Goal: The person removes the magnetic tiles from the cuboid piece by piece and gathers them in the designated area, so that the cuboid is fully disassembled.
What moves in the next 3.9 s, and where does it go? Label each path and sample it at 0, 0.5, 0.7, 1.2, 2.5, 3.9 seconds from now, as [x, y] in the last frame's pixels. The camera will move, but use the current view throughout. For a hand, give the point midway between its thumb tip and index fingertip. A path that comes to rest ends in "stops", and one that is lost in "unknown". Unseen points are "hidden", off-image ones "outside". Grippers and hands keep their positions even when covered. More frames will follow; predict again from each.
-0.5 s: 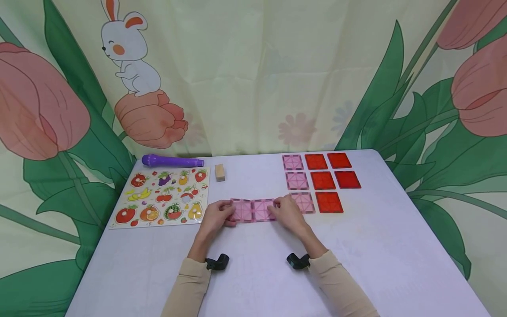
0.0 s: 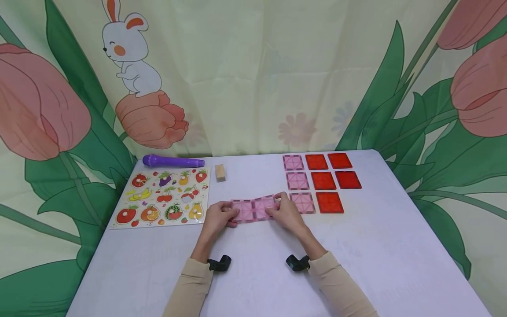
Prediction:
pink square magnetic tile: [242, 210] [243, 211] [243, 211] [243, 211] [280, 226] [307, 232]
pink square magnetic tile: [265, 208] [266, 209] [267, 209] [274, 208] [351, 195] [357, 200]
left hand: [238, 207] [238, 207] [238, 207] [238, 207] [274, 222] [300, 227]
right hand: [273, 204] [274, 206] [275, 206] [284, 203] [366, 192] [367, 200]

